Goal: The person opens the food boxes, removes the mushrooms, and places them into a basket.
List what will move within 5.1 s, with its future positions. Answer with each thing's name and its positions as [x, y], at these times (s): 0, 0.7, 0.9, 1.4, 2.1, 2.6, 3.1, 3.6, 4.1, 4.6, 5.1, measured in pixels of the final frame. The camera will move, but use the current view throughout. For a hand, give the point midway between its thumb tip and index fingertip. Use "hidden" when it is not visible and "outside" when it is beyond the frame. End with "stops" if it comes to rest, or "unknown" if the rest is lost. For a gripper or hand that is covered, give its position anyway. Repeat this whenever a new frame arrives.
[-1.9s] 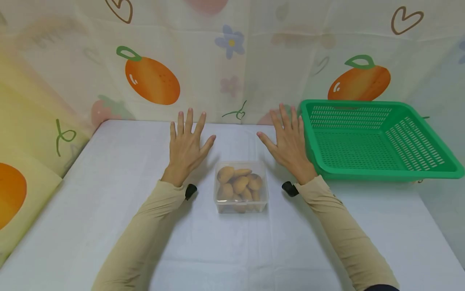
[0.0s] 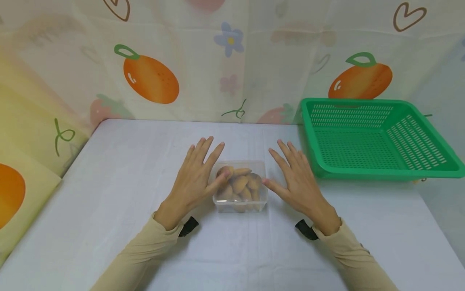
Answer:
clear hinged food box lid: [240, 181] [240, 181] [240, 181] [240, 181] [240, 181] [240, 181] [240, 179] [242, 170] [241, 165] [239, 147] [240, 142]
left hand: [221, 158] [237, 183] [240, 190] [241, 199] [238, 198] [239, 197] [240, 196] [226, 178] [210, 167] [216, 161] [222, 178]
right hand: [262, 165] [252, 181] [251, 184] [251, 184] [251, 184] stops

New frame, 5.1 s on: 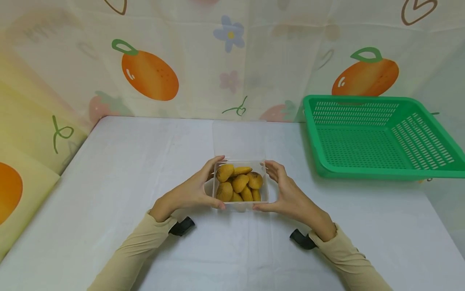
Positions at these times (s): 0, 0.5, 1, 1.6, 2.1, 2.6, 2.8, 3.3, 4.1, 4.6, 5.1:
yellow mushroom with dark-marked cap: [233, 171] [233, 171] [233, 171] [233, 171] [233, 171] [233, 171] [233, 171] [229, 172] [235, 160] [235, 166] [243, 158]

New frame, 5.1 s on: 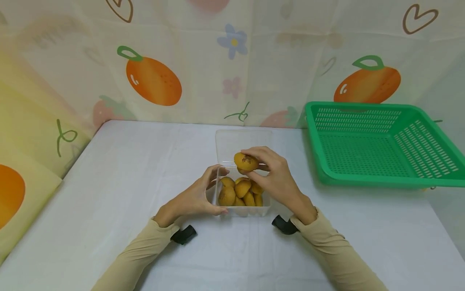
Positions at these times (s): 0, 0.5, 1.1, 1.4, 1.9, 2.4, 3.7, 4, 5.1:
yellow mushroom with dark-marked cap: [246, 163] [259, 159] [301, 150] [319, 149] [348, 147] [351, 153] [345, 159] [346, 160] [341, 162]
right hand: [238, 163] [253, 159] [295, 149] [313, 147] [344, 143] [346, 147] [339, 153] stops

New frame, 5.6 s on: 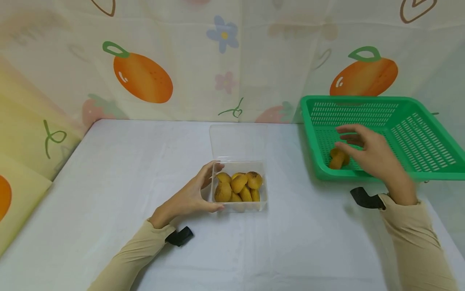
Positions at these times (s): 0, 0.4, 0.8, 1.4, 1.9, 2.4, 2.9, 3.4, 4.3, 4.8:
yellow mushroom with long straight stem: [242, 188] [242, 188] [242, 188] [242, 188] [242, 187] [244, 187] [251, 174] [257, 178] [287, 162] [324, 149]
right hand: [330, 138] [301, 149] [262, 170] [234, 184] [232, 188] [236, 186] [245, 172] [253, 176] [280, 162] [318, 149]

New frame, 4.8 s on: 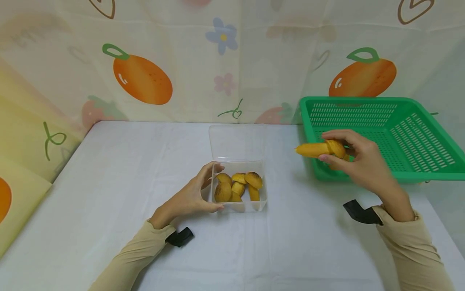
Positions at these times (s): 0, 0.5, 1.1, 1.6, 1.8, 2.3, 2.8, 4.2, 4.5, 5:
yellow mushroom with long straight stem: [323, 150] [352, 146] [366, 151] [366, 157] [365, 158] [362, 168] stops
right hand: [317, 150] [345, 145] [361, 149] [361, 153] [361, 154] [359, 154] [347, 147] [253, 178] [245, 185] [245, 186]

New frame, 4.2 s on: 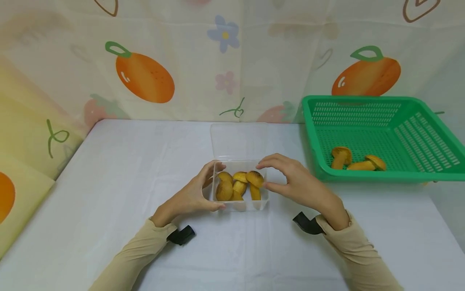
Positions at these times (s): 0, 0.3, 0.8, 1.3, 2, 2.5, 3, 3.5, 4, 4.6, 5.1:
yellow mushroom with thick curved stem: [255, 184] [255, 184] [255, 185] [255, 187] [263, 181] [266, 180] [286, 165] [335, 139] [355, 135] [340, 148] [335, 155]
right hand: [255, 177] [247, 184] [246, 185] [245, 184] [257, 171] [261, 177] [282, 160] [337, 135] [355, 130] [336, 143] [329, 149]

